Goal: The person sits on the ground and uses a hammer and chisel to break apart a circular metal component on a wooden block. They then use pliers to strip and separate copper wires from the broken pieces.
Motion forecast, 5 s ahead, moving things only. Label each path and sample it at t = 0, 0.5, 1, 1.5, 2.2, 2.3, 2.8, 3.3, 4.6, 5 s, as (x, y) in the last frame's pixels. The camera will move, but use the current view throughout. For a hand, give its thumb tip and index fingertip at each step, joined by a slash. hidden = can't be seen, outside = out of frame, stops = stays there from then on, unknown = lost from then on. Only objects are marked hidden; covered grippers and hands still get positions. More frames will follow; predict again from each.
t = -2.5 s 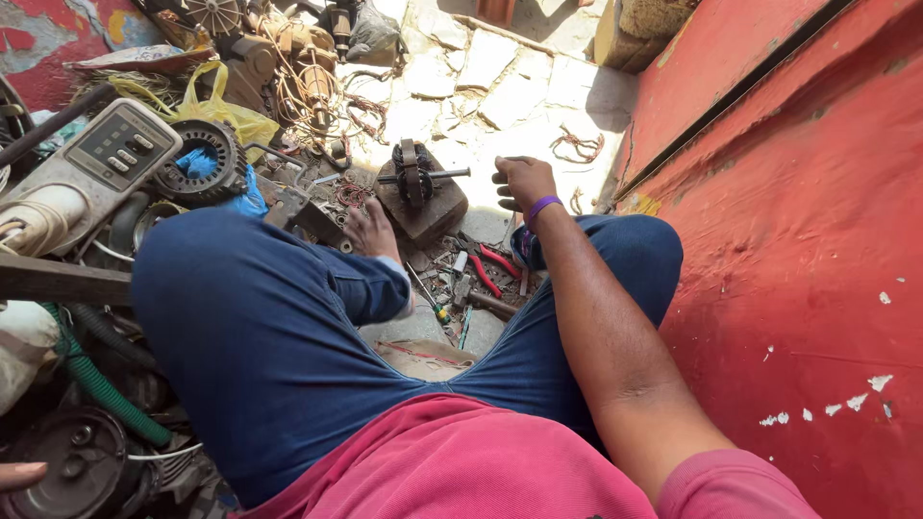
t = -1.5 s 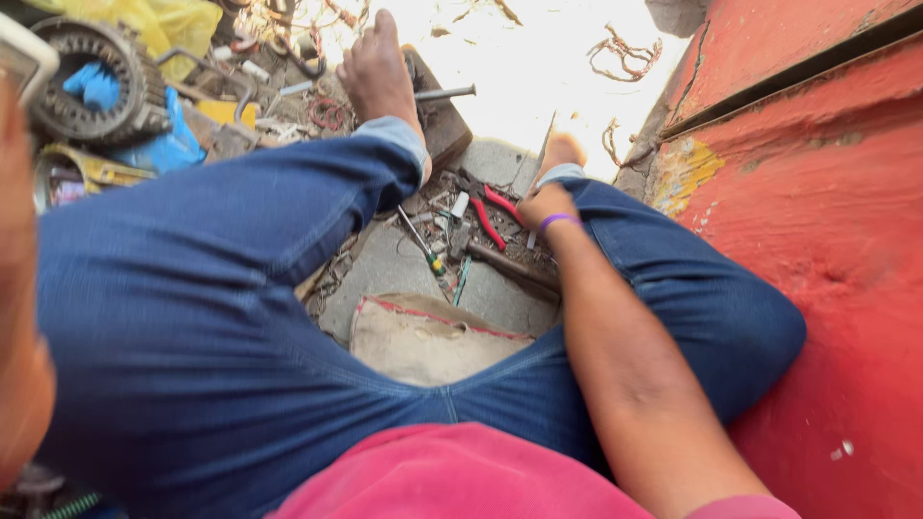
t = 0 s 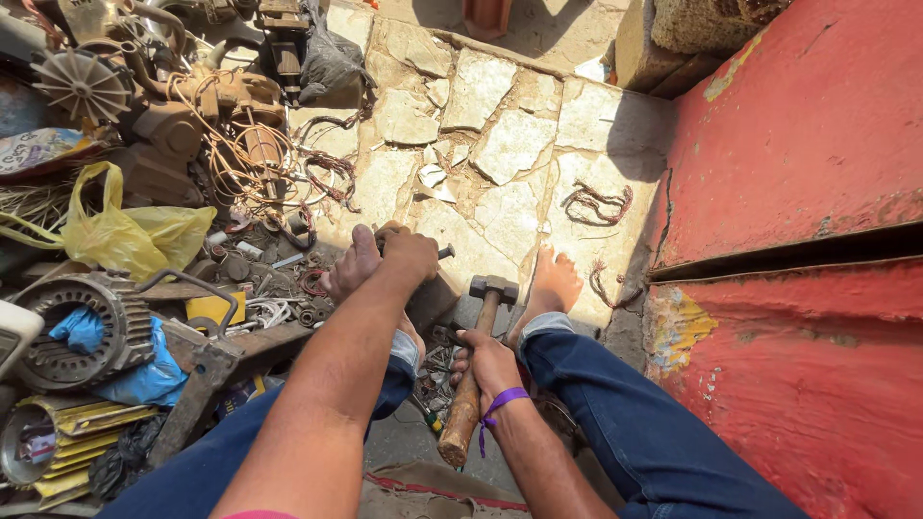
wooden-handled hammer: (476, 360) (478, 334) (492, 316) (482, 336) (485, 319) (476, 328) (475, 313) (465, 333) (482, 314) (481, 290)
circular metal motor stator: (389, 239) (394, 246) (399, 253) (407, 267) (406, 268) (405, 273) (402, 272) (399, 275) (404, 275) (408, 270)
bolt-like steel chisel: (441, 254) (426, 256) (434, 263) (439, 267) (433, 248) (430, 247) (426, 253) (420, 250) (431, 296) (431, 286)
left hand: (433, 265)/(427, 246) (423, 273)/(409, 256) (423, 283)/(417, 264) (424, 282)/(415, 257) (417, 260)/(405, 243) (417, 261)/(408, 239) (410, 252)/(408, 242) (410, 256)/(410, 245) (395, 266)/(415, 247) (395, 207)/(401, 195)
right hand: (463, 332)/(462, 337) (459, 321)/(466, 325) (474, 307)/(482, 305) (465, 325)/(467, 328) (467, 320)/(489, 310) (461, 328)/(481, 316) (459, 310)/(475, 300) (449, 339)/(457, 333) (451, 309)/(467, 306) (450, 302)/(466, 297)

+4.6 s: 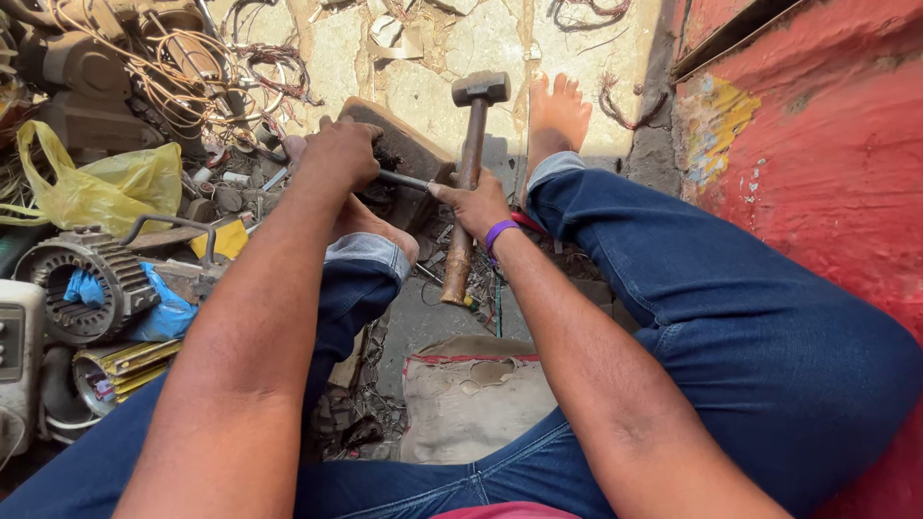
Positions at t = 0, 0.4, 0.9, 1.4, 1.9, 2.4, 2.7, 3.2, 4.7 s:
wooden-handled hammer: (469, 180) (460, 154) (452, 138) (456, 128) (469, 127) (468, 126) (466, 126) (477, 194) (471, 204)
circular metal motor stator: (368, 166) (370, 159) (374, 159) (381, 161) (391, 159) (399, 152) (393, 153) (391, 149) (378, 150)
bolt-like steel chisel: (404, 180) (399, 170) (401, 152) (399, 151) (415, 140) (423, 131) (429, 123) (428, 124) (395, 122)
left hand: (358, 160)/(374, 129) (319, 87)/(322, 69) (350, 118)/(319, 132) (355, 115)/(316, 117) (364, 114)/(330, 116) (416, 150)/(410, 118) (433, 139)/(421, 122) (424, 138)/(414, 130) (403, 142)/(398, 126)
right hand: (434, 186)/(454, 176) (435, 179)/(453, 166) (432, 154)/(450, 135) (426, 140)/(448, 132) (438, 115)/(467, 105) (436, 115)/(468, 112) (436, 113)/(460, 109) (461, 205)/(473, 203) (454, 201)/(468, 199)

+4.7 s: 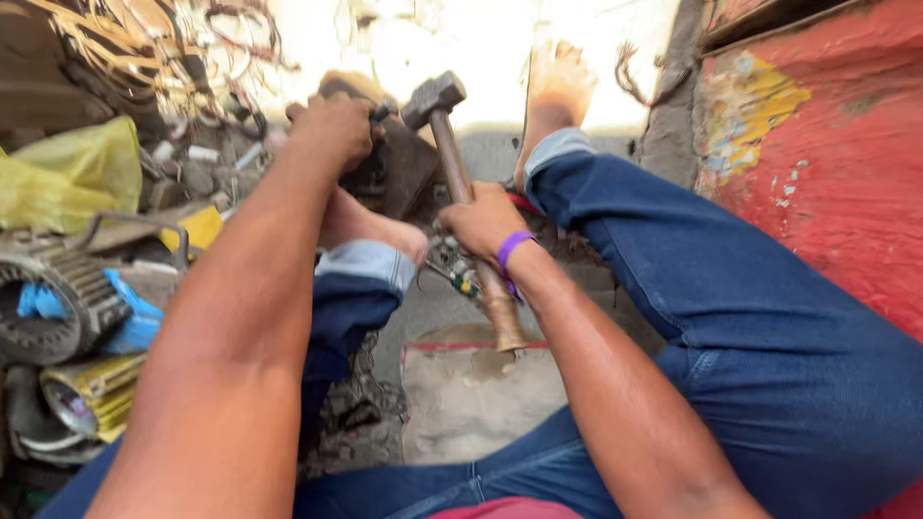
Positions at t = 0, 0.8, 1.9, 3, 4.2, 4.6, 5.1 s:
wooden-handled hammer: (466, 205) (602, 106) (476, 169) (450, 181) (528, 96) (453, 177) (440, 203)
circular metal motor stator: (361, 144) (361, 163) (367, 136) (361, 156) (365, 150) (348, 178) (353, 196)
left hand: (387, 135)/(381, 116) (378, 148)/(363, 135) (373, 136)/(356, 121) (371, 134)/(360, 118) (345, 144)/(346, 131) (345, 129)/(345, 122) (341, 152)/(335, 144)
right hand: (448, 203)/(462, 199) (569, 78)/(572, 91) (470, 152)/(486, 141) (448, 198)/(453, 193) (494, 100)/(491, 112) (441, 179)/(447, 178) (420, 200)/(431, 193)

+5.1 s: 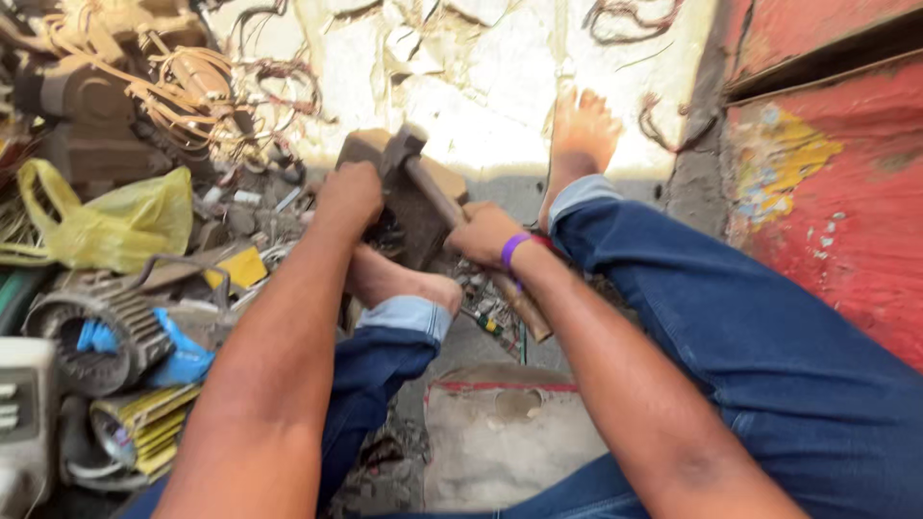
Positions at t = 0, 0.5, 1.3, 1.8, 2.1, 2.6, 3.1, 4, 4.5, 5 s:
wooden-handled hammer: (461, 228) (638, 210) (620, 260) (578, 255) (530, 239) (575, 179) (533, 198) (574, 159) (566, 148) (549, 170)
circular metal motor stator: (378, 213) (377, 194) (406, 194) (391, 189) stops
left hand: (369, 171)/(364, 162) (379, 170)/(352, 154) (388, 174)/(390, 141) (305, 169)/(300, 136) (357, 214)/(354, 181) (359, 198)/(349, 191) (340, 190)/(331, 184) (343, 212)/(341, 209) (339, 207)/(334, 204) (347, 223)/(348, 209)
right hand: (442, 223)/(454, 217) (590, 200)/(595, 207) (576, 233)/(578, 243) (543, 257)/(552, 269) (502, 253)/(511, 257) (553, 163)/(563, 158) (512, 208)/(523, 209) (588, 89)/(579, 106) (554, 123)/(555, 129) (527, 131)/(530, 139)

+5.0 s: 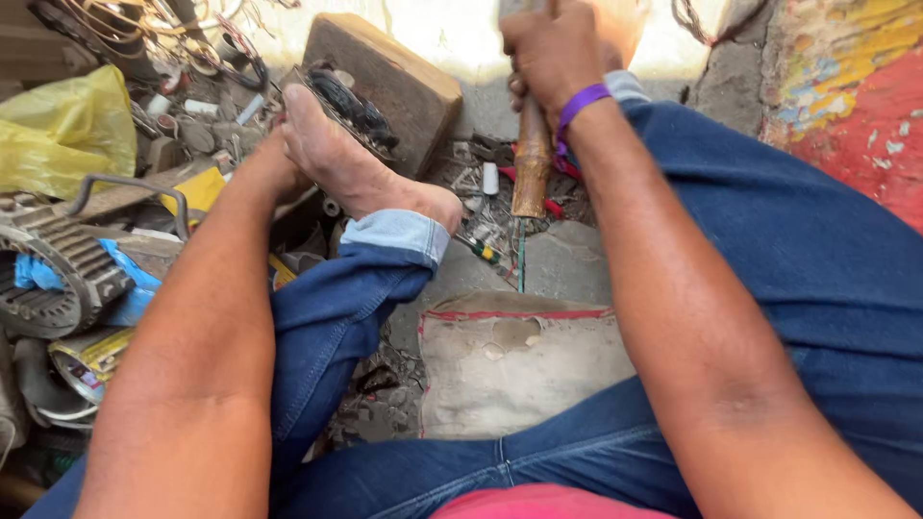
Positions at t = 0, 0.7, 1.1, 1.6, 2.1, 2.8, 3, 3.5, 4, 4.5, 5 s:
wooden-handled hammer: (538, 79) (522, 68) (455, 107) (554, 93) (708, 183) (517, 177) (515, 174) (583, 227) (537, 287) stops
bolt-like steel chisel: (342, 81) hidden hidden (313, 197) (315, 133) (358, 168) (339, 164) (271, 291) (331, 275) hidden hidden
bundle of dark copper wires: hidden hidden hidden hidden hidden hidden (303, 178) (176, 376) (204, 415) (227, 309) (230, 324)
left hand: (317, 164)/(316, 148) (320, 186)/(331, 166) (314, 199)/(315, 177) (312, 190)/(296, 185) (282, 152)/(265, 129) (327, 176)/(307, 146) (285, 198)/(266, 162) (146, 392)/(105, 343) (168, 411)/(114, 368) (198, 321)/(149, 276) (196, 298)/(169, 258)
right hand: (511, 31)/(515, 42) (492, 30)/(501, 40) (459, 135)/(468, 116) (531, 97)/(537, 100) (636, 279)/(661, 256) (461, 216)/(483, 223) (462, 224)/(479, 232) (546, 254)/(557, 204) (399, 347)/(391, 274) (207, 341)/(277, 318) (208, 366)/(226, 332)

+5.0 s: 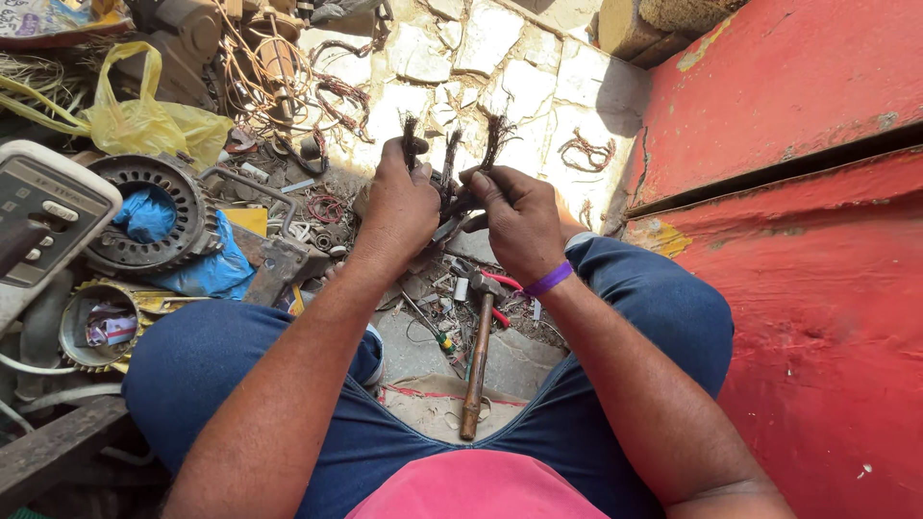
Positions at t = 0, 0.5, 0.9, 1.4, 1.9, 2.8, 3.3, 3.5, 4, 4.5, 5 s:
bolt-like steel chisel: hidden hidden hidden hidden (470, 174) hidden hidden hidden (450, 151) (448, 159) (441, 158)
bundle of dark copper wires: (448, 180) (447, 180) (459, 218) (477, 220) (470, 131) (405, 139) (425, 122) (441, 121) (433, 106) (441, 117) (440, 117)
red-handled pliers: (496, 293) (496, 293) (496, 293) (496, 293) (496, 293) (473, 263) (470, 241) (495, 217) (494, 192) stops
left hand: (424, 166)/(410, 145) (419, 182)/(408, 142) (447, 230)/(439, 216) (468, 221)/(452, 208) (465, 136)/(454, 145) (416, 171)/(383, 158) (426, 160)/(401, 141) (450, 154)/(432, 143) (439, 143)/(419, 136) (439, 146)/(426, 138) (437, 151)/(422, 135)
right hand: (472, 175)/(458, 177) (475, 203)/(468, 180) (467, 216)/(464, 218) (502, 203)/(498, 197) (506, 284)/(508, 277) (485, 261)/(486, 261) (487, 269)/(479, 266) (520, 256)/(511, 244) (522, 277)/(481, 199) (513, 266)/(471, 223) (510, 265)/(493, 255)

